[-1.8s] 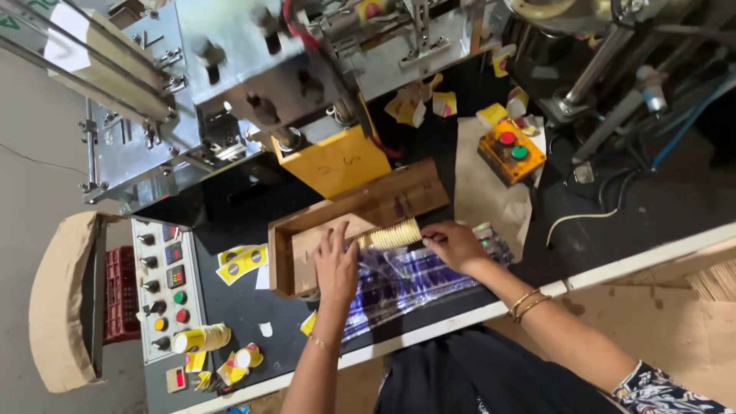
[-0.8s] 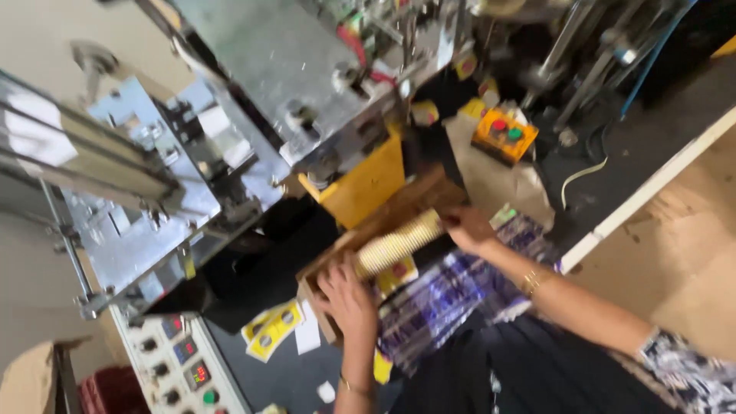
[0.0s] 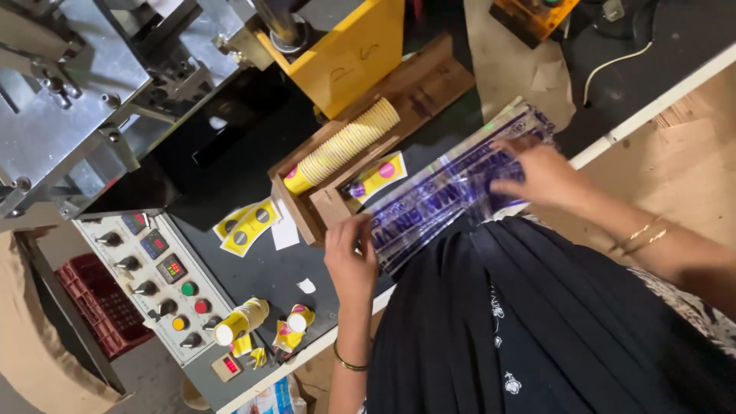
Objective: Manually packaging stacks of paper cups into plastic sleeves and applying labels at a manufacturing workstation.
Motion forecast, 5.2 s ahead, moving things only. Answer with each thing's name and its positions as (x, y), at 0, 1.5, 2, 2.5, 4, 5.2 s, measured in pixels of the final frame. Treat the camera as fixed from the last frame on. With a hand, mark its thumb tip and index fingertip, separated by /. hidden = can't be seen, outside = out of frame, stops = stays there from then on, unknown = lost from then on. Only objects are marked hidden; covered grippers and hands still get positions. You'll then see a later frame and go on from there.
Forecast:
long stack of yellow paper cups: (342, 146) (342, 146) (342, 146) (342, 146) (343, 139) (355, 117)
second stack of yellow paper cups: hidden hidden outside outside (435, 80) (441, 117)
clear plastic sleeve with purple print: (454, 190) (454, 190) (454, 190) (454, 190) (454, 190) (463, 170)

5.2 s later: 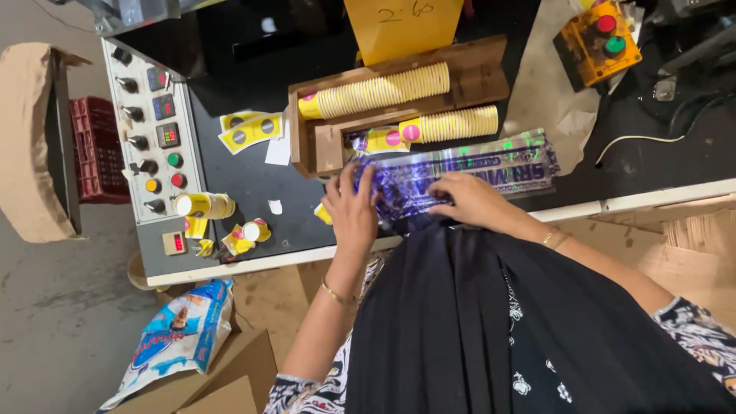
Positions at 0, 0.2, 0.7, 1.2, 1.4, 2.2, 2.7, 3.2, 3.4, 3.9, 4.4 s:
clear plastic sleeve with purple print: (460, 175) (461, 173) (461, 172) (441, 177) (414, 190) (432, 124) (462, 170) (540, 190) (569, 193) (564, 211) (606, 198)
left hand: (382, 200)/(374, 165) (367, 177)/(353, 153) (379, 162)/(381, 140) (371, 149)/(377, 109) (377, 169)/(401, 138) (283, 112)/(290, 109) (315, 127)/(322, 123) (374, 158)/(380, 170) (410, 173)/(412, 173) (382, 175)/(380, 171) (474, 178)/(482, 167)
right hand: (431, 214)/(429, 192) (399, 199)/(402, 172) (404, 162)/(411, 137) (418, 135)/(415, 131) (403, 174)/(400, 160) (586, 147)/(587, 130) (634, 167)/(606, 185) (707, 172)/(689, 185) (735, 170)/(704, 184) (713, 211)/(700, 210) (677, 236)/(689, 198)

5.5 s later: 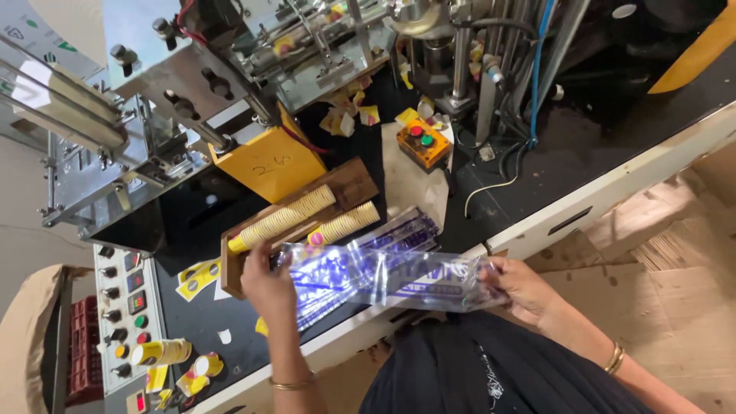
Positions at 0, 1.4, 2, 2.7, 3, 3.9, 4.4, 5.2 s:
long stack of yellow paper cups: (282, 220) (282, 220) (282, 220) (282, 220) (296, 219) (267, 269) (312, 296) (382, 336)
clear plastic sleeve with purple print: (389, 276) (398, 278) (378, 264) (393, 273) (377, 274) (298, 279) (365, 227) (339, 184)
left hand: (280, 253)/(266, 241) (387, 268)/(383, 257) (328, 259)/(327, 270) (253, 256)/(247, 250) (242, 245)/(238, 228) (224, 211)/(236, 191) (275, 200)/(286, 179) (333, 229)/(336, 204)
right hand: (481, 272)/(474, 275) (407, 261)/(400, 251) (406, 262)/(402, 259) (357, 191)/(356, 193) (349, 191)/(347, 194) (305, 268)/(306, 275) (382, 212)/(376, 201) (348, 219)/(350, 209)

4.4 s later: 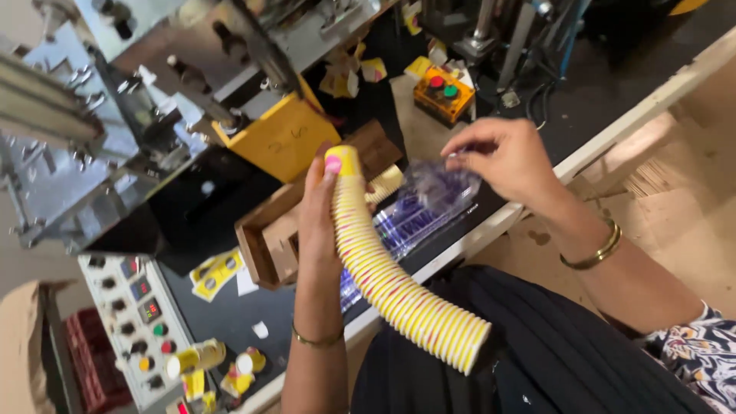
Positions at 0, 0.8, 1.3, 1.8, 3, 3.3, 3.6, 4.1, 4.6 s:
long stack of yellow paper cups: (379, 276) (493, 308) (481, 332) (430, 353) (463, 339) (446, 283) (434, 267) (447, 306) (456, 336)
clear plastic sleeve with purple print: (435, 187) (428, 136) (419, 122) (367, 143) (455, 328) (454, 285) (442, 271) (455, 301) (460, 328)
left hand: (327, 171)/(328, 145) (420, 194)/(405, 164) (394, 206)/(383, 156) (327, 214)/(322, 195) (444, 351)/(435, 351) (414, 276)/(415, 265) (416, 275)/(414, 260) (417, 306)/(437, 284) (437, 373)/(435, 349)
right hand: (453, 167)/(447, 156) (440, 178)/(449, 165) (426, 204)/(440, 194) (395, 243)/(406, 243) outside/(598, 398) (475, 273)/(491, 271) (475, 271)/(494, 266) (466, 270)/(477, 257) (462, 291)/(465, 286)

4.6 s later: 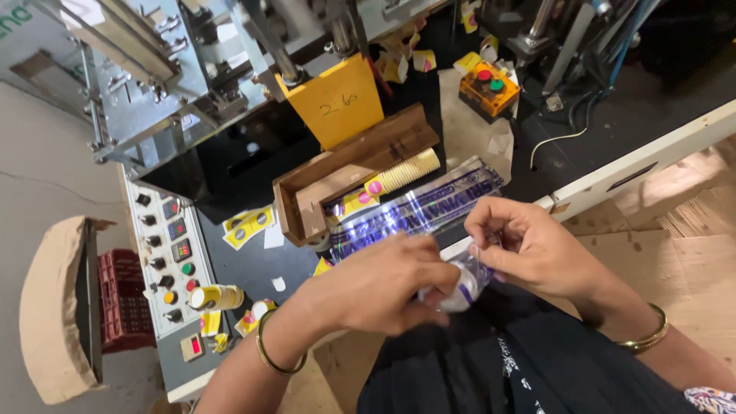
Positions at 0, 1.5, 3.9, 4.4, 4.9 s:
long stack of yellow paper cups: (460, 287) (466, 233) (414, 242) (415, 243) (409, 213)
clear plastic sleeve with purple print: (465, 283) (466, 233) (414, 242) (415, 243) (409, 213)
left hand: (435, 316)/(438, 294) (463, 247)/(465, 245) (392, 243)/(388, 253) (395, 244)/(390, 253) (388, 212)/(386, 221)
right hand: (473, 253)/(477, 249) (488, 127)/(492, 106) unknown

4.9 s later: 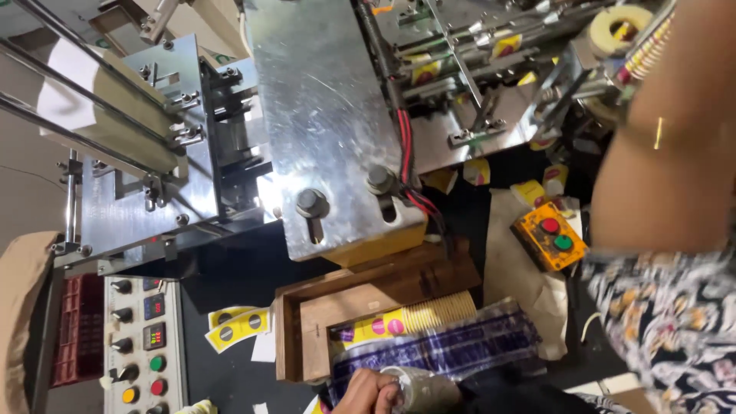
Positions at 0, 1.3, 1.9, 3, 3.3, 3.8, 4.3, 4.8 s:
long stack of yellow paper cups: (422, 390) outside outside outside outside outside outside outside
clear plastic sleeve with purple print: (422, 390) outside outside outside outside outside outside outside
left hand: (397, 384)/(393, 389) outside outside outside outside outside outside outside
right hand: (551, 57)/(556, 6) outside outside outside outside outside outside outside

